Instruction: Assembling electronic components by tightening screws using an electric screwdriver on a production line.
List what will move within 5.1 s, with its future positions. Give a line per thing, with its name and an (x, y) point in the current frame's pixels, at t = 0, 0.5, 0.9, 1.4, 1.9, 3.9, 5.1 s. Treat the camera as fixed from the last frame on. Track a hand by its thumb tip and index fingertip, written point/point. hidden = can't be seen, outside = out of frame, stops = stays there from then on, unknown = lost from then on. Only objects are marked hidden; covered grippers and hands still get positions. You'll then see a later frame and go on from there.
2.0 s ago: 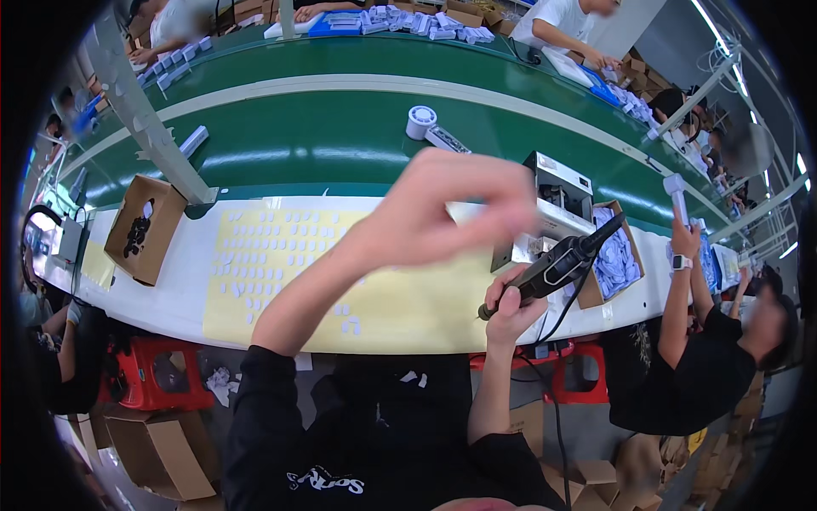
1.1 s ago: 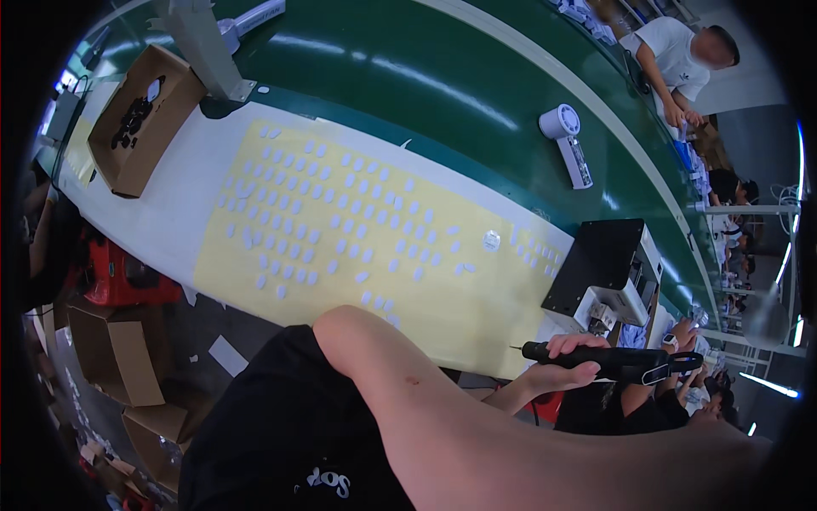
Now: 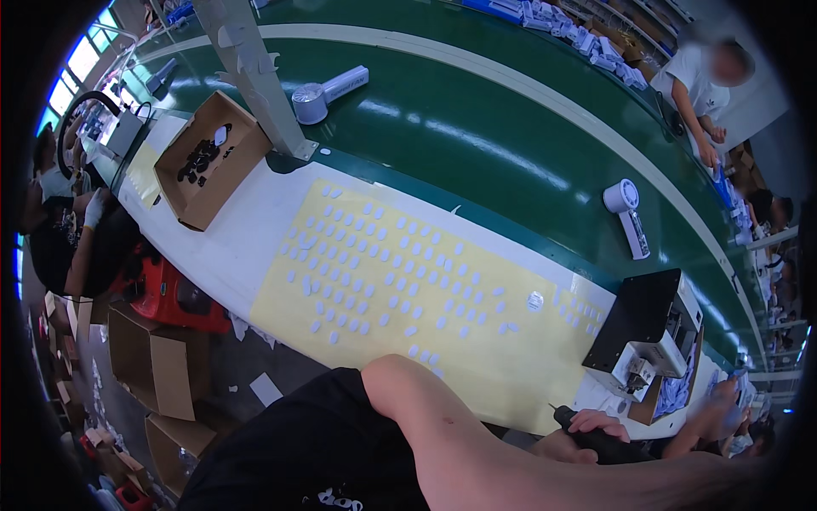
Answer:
black electric screwdriver: (603, 442) (605, 435) (599, 427) (590, 419) (650, 389) (677, 414) (646, 435)
lavender handheld fan: (327, 92) (327, 92) (327, 92) (327, 92) (327, 92) (469, 136) outside
left hand: (644, 135)/(624, 104) (599, 110)/(586, 75) (694, 306)/(701, 266) (641, 404)/(656, 370) (639, 370)/(654, 339) (463, 116)/(447, 88) (571, 482)/(590, 437)
right hand: (596, 459)/(610, 423) (594, 459)/(611, 421) (633, 429)/(643, 408) (648, 398)/(638, 387) (629, 403)/(630, 384) (654, 404)/(654, 405) (587, 459)/(607, 443)

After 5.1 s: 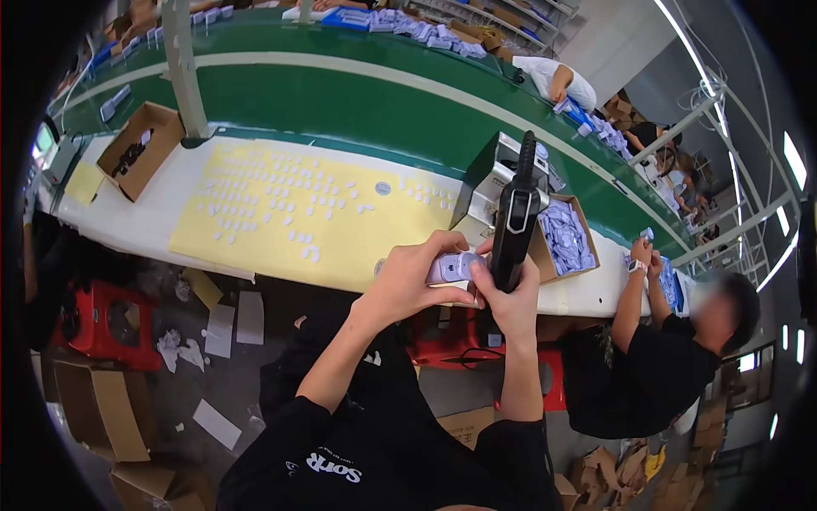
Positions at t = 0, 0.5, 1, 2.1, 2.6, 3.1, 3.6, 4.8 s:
black electric screwdriver: (516, 224) (487, 203) (570, 182) (534, 141) (497, 121) (502, 129) (506, 134) (506, 139)
lavender handheld fan: (444, 270) (437, 270) (414, 260) (422, 239) stops
small lavender end cap: (460, 266) (445, 257) (417, 237) (425, 228) stops
left hand: (474, 306)/(459, 246) (459, 290)/(453, 238) (429, 267)/(431, 229) (440, 250)/(435, 219) stops
right hand: (471, 269)/(484, 252) (463, 256)/(478, 221) (580, 177)/(568, 167) (625, 179)/(531, 111) (565, 160)/(482, 107) (579, 184)/(491, 105) (584, 197)/(495, 115) (603, 195)/(525, 129)

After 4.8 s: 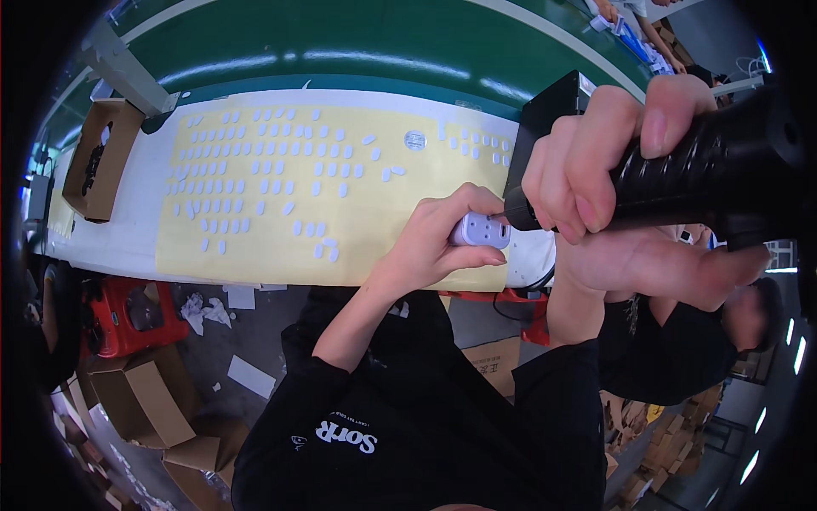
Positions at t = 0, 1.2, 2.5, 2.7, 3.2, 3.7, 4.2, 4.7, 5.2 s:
black electric screwdriver: (664, 172) (668, 172) (685, 217) (690, 231) (730, 216) (417, 95) (405, 94) (395, 98) (397, 93)
lavender handheld fan: (477, 231) (480, 233) (475, 235) (481, 235) (482, 223) (450, 310) (286, 40) outside outside
lavender handheld fan: (102, 89) (102, 89) (102, 89) (102, 89) (102, 89) (102, 89) (102, 89) (102, 89) (206, 20)
small lavender end cap: (486, 230) (481, 234) (484, 234) (489, 235) (491, 220) (443, 288) hidden hidden hidden
left hand: (509, 272)/(496, 214) (499, 274)/(491, 218) (506, 273)/(498, 223) (509, 267)/(501, 221) (514, 252)/(506, 208) (459, 324)/(467, 258) (331, 60)/(326, 41) outside (187, 59)/(161, 45)
right hand: (747, 352)/(715, 199) (689, 189)/(646, 156) (750, 315)/(679, 187) (743, 314)/(670, 187) (768, 302)/(706, 163) (447, 64)/(410, 90) (419, 71)/(389, 98) (406, 76)/(379, 106) (404, 76)/(378, 105)

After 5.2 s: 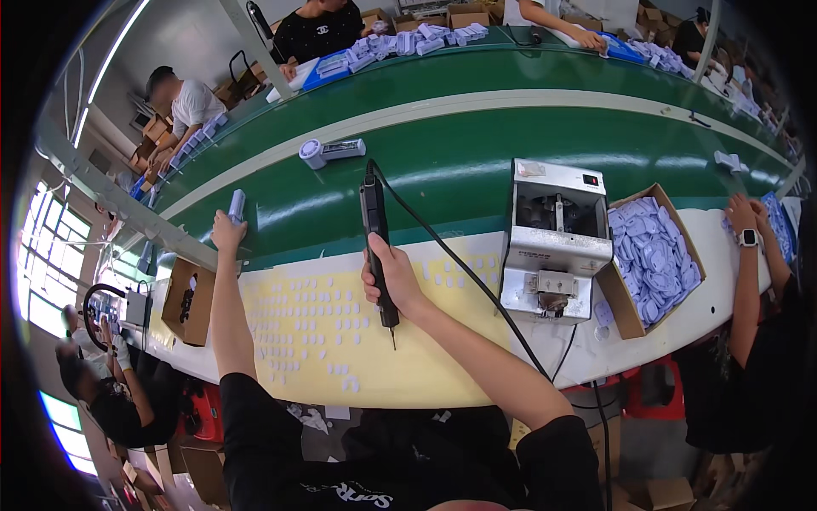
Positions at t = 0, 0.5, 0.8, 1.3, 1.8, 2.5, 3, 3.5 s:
black electric screwdriver: (378, 249) (375, 250) (385, 247) (582, 271) (667, 223) (555, 304) (462, 302) (640, 221)
lavender handheld fan: (236, 211) (257, 209) (294, 184) (370, 409) (457, 351) (433, 369) (429, 381) (432, 370)
small lavender end cap: hidden hidden hidden hidden hidden (473, 378) (454, 377) (454, 364)
left hand: (244, 225)/(220, 214) (263, 209)/(253, 206) (299, 189)/(294, 160) (394, 433)/(393, 367) (495, 365)/(493, 329) (480, 400)/(468, 341) (479, 408)/(455, 346) (473, 384)/(468, 351)
right hand: (375, 235)/(369, 262) (369, 236)/(365, 263) (379, 231)/(372, 257) (487, 327)/(503, 317) (664, 257)/(675, 244) (489, 371)/(500, 352) (447, 377)/(463, 338) (675, 229)/(622, 203)

